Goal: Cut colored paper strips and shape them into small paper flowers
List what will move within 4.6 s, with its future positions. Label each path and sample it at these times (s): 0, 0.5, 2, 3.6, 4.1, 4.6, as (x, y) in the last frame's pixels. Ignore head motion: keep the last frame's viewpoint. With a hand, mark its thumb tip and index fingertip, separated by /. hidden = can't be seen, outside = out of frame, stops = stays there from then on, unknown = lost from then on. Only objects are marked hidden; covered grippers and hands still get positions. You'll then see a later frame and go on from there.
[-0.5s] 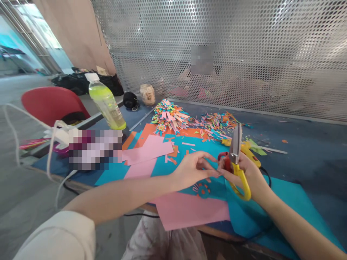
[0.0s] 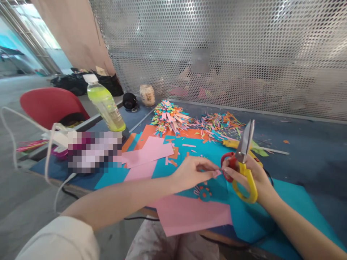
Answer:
scissors with yellow and red handles: (242, 160) (239, 161) (236, 173) hidden hidden hidden
small pink paper piece: (218, 173) (211, 155) (212, 147) stops
left hand: (221, 174)/(221, 172) (212, 153)/(211, 153) (211, 149)/(212, 148) (213, 152)/(213, 151) stops
right hand: (222, 170)/(228, 162) (225, 169)/(226, 169) (224, 178)/(228, 179) unknown

